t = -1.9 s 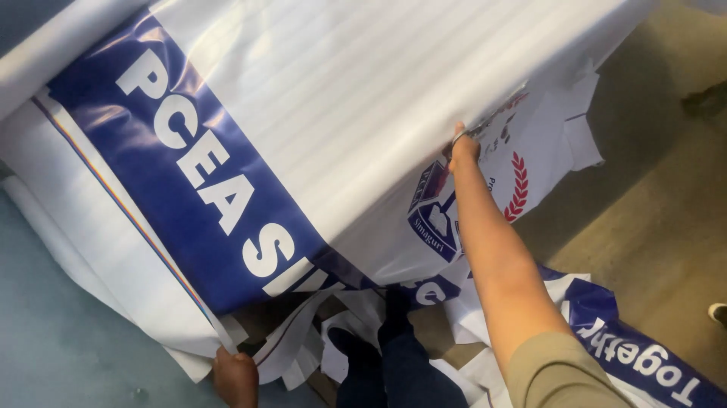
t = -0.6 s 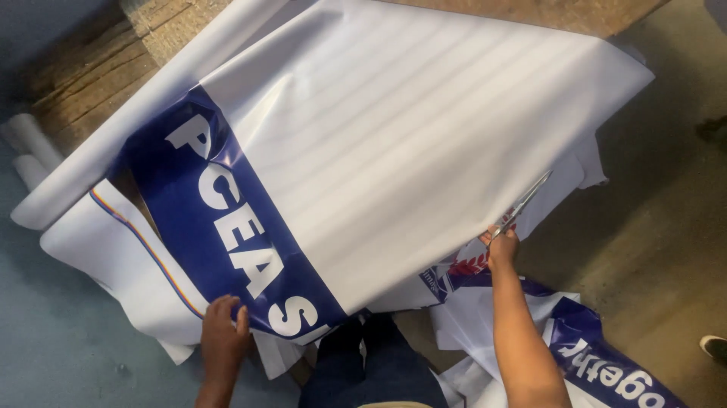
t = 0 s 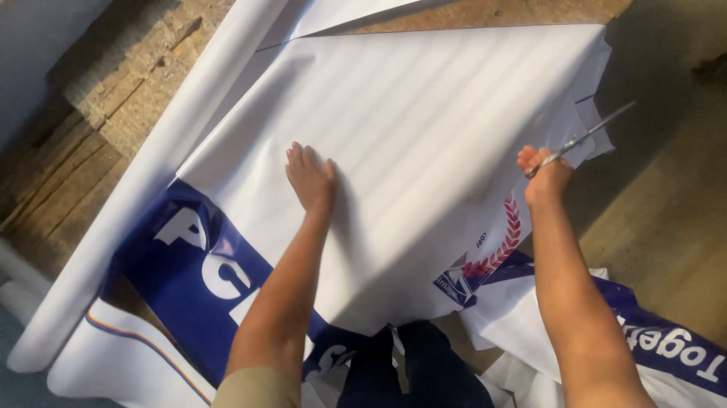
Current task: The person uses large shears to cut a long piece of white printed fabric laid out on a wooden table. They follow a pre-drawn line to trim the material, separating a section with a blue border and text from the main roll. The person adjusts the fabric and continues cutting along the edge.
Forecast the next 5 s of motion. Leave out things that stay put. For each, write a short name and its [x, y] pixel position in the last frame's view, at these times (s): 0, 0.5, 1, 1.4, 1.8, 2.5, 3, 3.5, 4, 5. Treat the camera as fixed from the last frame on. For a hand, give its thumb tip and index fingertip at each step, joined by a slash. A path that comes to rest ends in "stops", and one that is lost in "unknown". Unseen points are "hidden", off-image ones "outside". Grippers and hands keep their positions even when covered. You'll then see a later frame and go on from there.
large metal shears: [577, 141] outside outside outside [622, 70] [485, 43] [510, 68] [518, 52] [523, 72] hidden
white printed banner with blue border: [369, 204] [375, 168] [375, 164] [369, 173] [376, 210] [408, 244] [410, 269] [406, 277] [406, 277] [349, 257]
roll of white banner fabric: [176, 130] [176, 130] [176, 130] [249, 56] [223, 120] [309, 153] [322, 191] [333, 190] [349, 82] [343, 120]
left hand: [325, 163]/[304, 148] [330, 154]/[307, 137] [330, 157]/[308, 139] [332, 160]/[309, 143] [366, 197]/[339, 179] [446, 246]/[411, 228] [480, 289]/[475, 287] [327, 250]/[336, 231] [230, 191]/[226, 172] [302, 247]/[279, 230]
right hand: [541, 149]/[538, 150] outside outside [597, 24]/[601, 16] [624, 70]/[610, 64] [500, 72]/[496, 60] [523, 91]/[514, 77] [526, 92]/[520, 81] [512, 87]/[524, 80] [513, 111]/[506, 117]

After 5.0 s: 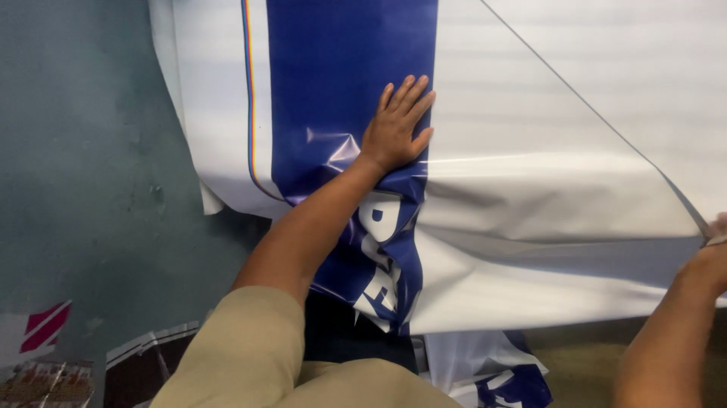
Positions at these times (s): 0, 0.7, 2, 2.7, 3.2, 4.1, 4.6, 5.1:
large metal shears: hidden [351, 245] [286, 183] [288, 185] [276, 171] [278, 147] [275, 137] [274, 121]
white printed banner with blue border: [466, 181] [427, 222] [383, 215] [376, 210] [369, 210] [383, 207] [385, 198] [383, 194]
white fabric strip with rainbow stripe: [222, 102] [248, 145] [229, 163] [225, 161] [218, 155] [229, 151] [230, 144] [228, 142]
left hand: [431, 129]/[436, 93] [222, 172]/[216, 175] [200, 188]/[204, 198] [196, 186]/[202, 196] [193, 185]/[198, 196] [206, 186]/[208, 196] stops
right hand: outside/[720, 219] [333, 291]/[348, 291] [262, 220]/[275, 226] [267, 219]/[278, 228] [255, 202]/[268, 216] [258, 176]/[273, 189] [255, 166]/[269, 183] [253, 144]/[270, 162]

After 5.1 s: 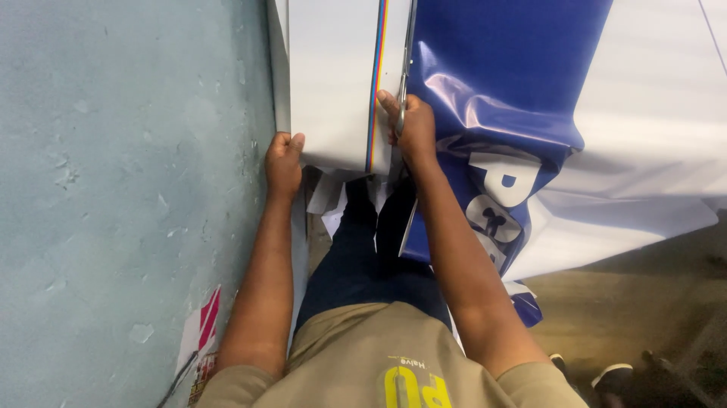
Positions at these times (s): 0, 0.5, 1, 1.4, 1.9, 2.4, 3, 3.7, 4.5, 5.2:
large metal shears: [407, 62] [410, 31] [414, 0] outside outside outside [507, 217] [637, 305] outside outside
white printed banner with blue border: [557, 159] [556, 146] [558, 139] [558, 131] [566, 119] [559, 126] [590, 160] [588, 199] [582, 155] [602, 148]
white fabric strip with rainbow stripe: [343, 85] [343, 73] [344, 64] [345, 56] [347, 22] [328, 26] [283, 69] [341, 158] stops
left hand: [300, 134]/[299, 145] [301, 133]/[299, 146] [300, 132]/[299, 145] [300, 130]/[298, 145] [299, 124]/[296, 139] [305, 168]/[310, 179] [304, 214]/[285, 212] [602, 163]/[606, 135] [621, 97]/[626, 65] [627, 96]/[634, 64]
right hand: [377, 90]/[389, 112] [382, 53]/[400, 83] [385, 23]/[403, 56] [382, 7]/[402, 40] outside outside [514, 263]/[518, 265] [627, 342]/[628, 348] outside outside

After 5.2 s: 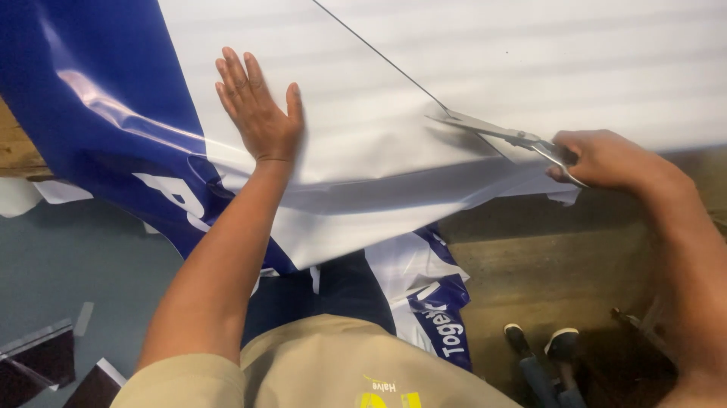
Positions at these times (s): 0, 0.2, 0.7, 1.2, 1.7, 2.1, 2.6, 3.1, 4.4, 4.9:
large metal shears: [511, 137] [485, 139] [476, 134] [476, 134] [457, 117] [455, 116] [432, 96] [427, 91] [393, 57] [367, 35]
white printed banner with blue border: [273, 147] [271, 148] [269, 144] [272, 144] [267, 148] [267, 147] [265, 148] [263, 142] [246, 133] [245, 133]
left hand: [289, 83]/[244, 54] [292, 84]/[246, 54] [292, 84]/[247, 54] [294, 85]/[247, 54] [296, 85]/[248, 55] [296, 86]/[248, 55] [299, 88]/[251, 58] stops
right hand: [552, 174]/[567, 168] [501, 181]/[518, 182] [495, 171]/[514, 174] [491, 168]/[512, 173] [475, 154]/[501, 155] [472, 155]/[498, 158] [449, 136]/[477, 138] [442, 133]/[469, 137] [410, 100]/[435, 103] [380, 82]/[414, 85]

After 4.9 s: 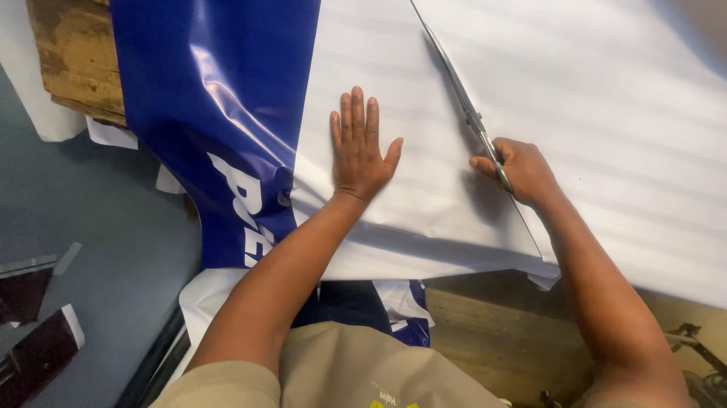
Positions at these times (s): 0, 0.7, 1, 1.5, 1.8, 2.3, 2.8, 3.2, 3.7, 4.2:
large metal shears: [471, 117] [462, 95] [459, 91] [447, 70] [437, 49] [433, 41] [424, 25] [413, 5] outside outside
white printed banner with blue border: [332, 159] [331, 152] [332, 152] [330, 148] [329, 147] [328, 147] [328, 143] [328, 143] [329, 143] [317, 136]
right hand: [468, 161]/[493, 172] [460, 140]/[485, 152] [459, 139]/[484, 152] [444, 120]/[472, 133] [427, 98]/[456, 113] [429, 89]/[456, 103] [419, 78]/[447, 92] [409, 54]/[434, 71] [394, 24]/[415, 41] outside

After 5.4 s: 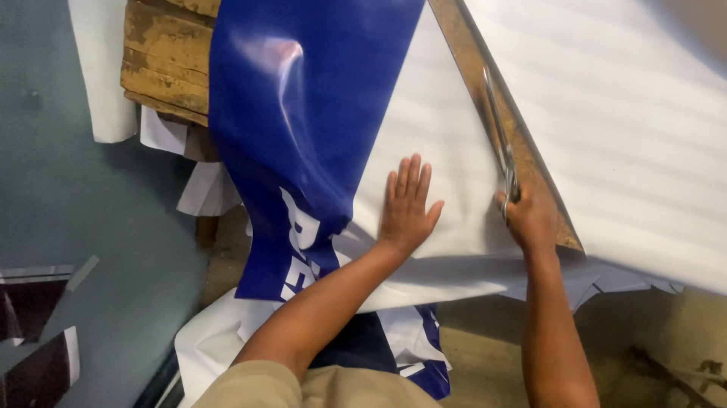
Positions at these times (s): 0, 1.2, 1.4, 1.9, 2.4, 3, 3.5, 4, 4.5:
large metal shears: [503, 153] [550, 206] [545, 197] [547, 182] stops
white printed banner with blue border: [369, 181] [398, 190] stops
left hand: [442, 202]/[429, 165] [417, 122]/[387, 83] [419, 123]/[388, 84] [456, 169]/[423, 127] [449, 170]/[431, 118] [451, 170]/[431, 119] [452, 169]/[432, 119] [447, 162]/[431, 118] [435, 127]/[424, 112]
right hand: [495, 196]/[514, 203] [560, 245]/[573, 249] [552, 233]/[570, 235] [556, 221]/[572, 225] [552, 223]/[568, 222] [548, 222]/[567, 222] [549, 220]/[560, 224] [562, 223]/[571, 225] [559, 224]/[572, 224]

